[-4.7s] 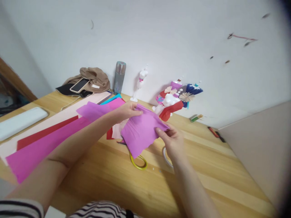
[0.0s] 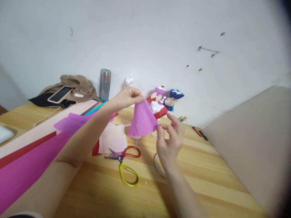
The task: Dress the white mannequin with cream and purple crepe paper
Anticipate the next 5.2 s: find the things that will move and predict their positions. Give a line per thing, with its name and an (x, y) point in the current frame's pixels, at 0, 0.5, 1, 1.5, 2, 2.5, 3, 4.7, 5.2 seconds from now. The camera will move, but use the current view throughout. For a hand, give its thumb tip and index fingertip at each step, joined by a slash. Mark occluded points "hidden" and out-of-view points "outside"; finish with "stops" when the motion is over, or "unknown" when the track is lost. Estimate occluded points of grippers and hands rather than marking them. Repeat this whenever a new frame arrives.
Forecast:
purple crepe paper piece: (143, 120) (141, 119) (146, 113) (145, 115) (145, 116) (145, 116) (145, 115) (142, 120) (142, 119)
left hand: (148, 101)/(141, 103) (147, 98)/(141, 102) (160, 93)/(149, 96) (161, 95)/(149, 97) (158, 97)/(149, 99) (159, 99)/(149, 99) (164, 98)/(151, 100) unknown
right hand: (159, 126)/(156, 129) (157, 126)/(154, 131) (157, 122)/(155, 126) (153, 121)/(152, 125) (153, 119)/(152, 124) (153, 118)/(160, 117) (151, 118)/(157, 111) (149, 118)/(155, 104) (149, 117)/(154, 105)

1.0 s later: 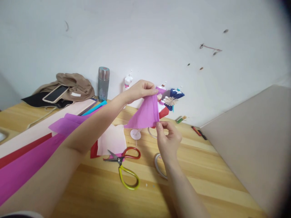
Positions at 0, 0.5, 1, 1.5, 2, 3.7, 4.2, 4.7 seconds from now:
purple crepe paper piece: (146, 113) (145, 115) (145, 116) (145, 116) (145, 115) (142, 121) (142, 120) (140, 121)
left hand: (161, 92)/(149, 96) (162, 94)/(150, 96) (158, 97)/(149, 99) (160, 99)/(150, 99) (165, 98)/(151, 100) unknown
right hand: (158, 122)/(155, 126) (153, 122)/(152, 126) (153, 120)/(152, 125) (153, 118)/(160, 117) (151, 119)/(157, 111) (150, 118)/(155, 104) (149, 117)/(154, 105) (150, 117)/(155, 106)

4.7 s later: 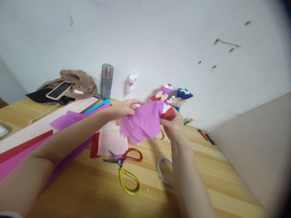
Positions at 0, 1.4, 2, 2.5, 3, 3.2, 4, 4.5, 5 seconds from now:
purple crepe paper piece: (143, 122) (141, 111) (147, 114) (146, 115) (142, 118) (141, 116) (146, 116) (145, 117) (143, 116)
left hand: (135, 116)/(148, 106) (137, 105)/(136, 107) (156, 108)/(150, 111) (149, 114)/(149, 115) (141, 120)/(143, 121) (140, 116)/(139, 118) (143, 121)/(147, 122) (143, 124)/(148, 122) (139, 106)/(147, 101)

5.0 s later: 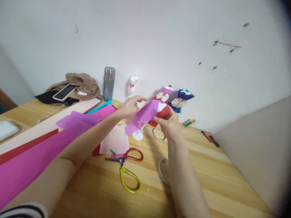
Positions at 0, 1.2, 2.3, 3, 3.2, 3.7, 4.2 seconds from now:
purple crepe paper piece: (144, 116) (144, 117) (151, 110) (150, 108) (150, 108) (136, 98) (113, 76)
left hand: (140, 107)/(148, 102) (152, 112)/(154, 106) (151, 114)/(151, 116) (152, 113)/(150, 112) (151, 114)/(149, 110) (140, 102)/(138, 101) (115, 82)/(114, 80)

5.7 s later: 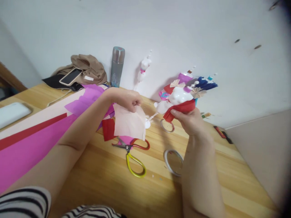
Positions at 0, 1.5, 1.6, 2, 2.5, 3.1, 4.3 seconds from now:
cream crepe paper piece: (130, 122) (138, 159) (139, 158) (141, 157) (149, 146) (151, 157) (152, 121)
crumpled red crepe paper piece: (180, 110) (171, 115) stops
left hand: (132, 109)/(132, 108) (142, 131)/(137, 133) (139, 135)/(137, 132) (136, 128)/(134, 129) (138, 136)/(139, 134) (138, 117)/(136, 112) (157, 101)/(150, 99)
right hand: (168, 110)/(172, 107) (148, 151)/(148, 150) (150, 149)/(149, 148) (152, 149)/(152, 145) (156, 144)/(155, 138) (155, 141)/(153, 142) (164, 126)/(162, 128)

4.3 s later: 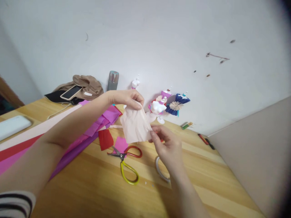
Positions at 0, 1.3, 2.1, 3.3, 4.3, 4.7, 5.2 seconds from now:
cream crepe paper piece: (135, 125) (146, 110) (144, 112) (139, 114) (140, 115) (141, 114) (142, 112)
left hand: (143, 113)/(138, 111) (156, 98)/(156, 96) (158, 100)/(156, 99) (155, 105)/(157, 104) (147, 104)/(147, 103) (144, 107)/(143, 98) (138, 108)/(135, 110)
right hand: (150, 132)/(149, 134) (157, 118)/(157, 122) (153, 117)/(154, 121) unknown

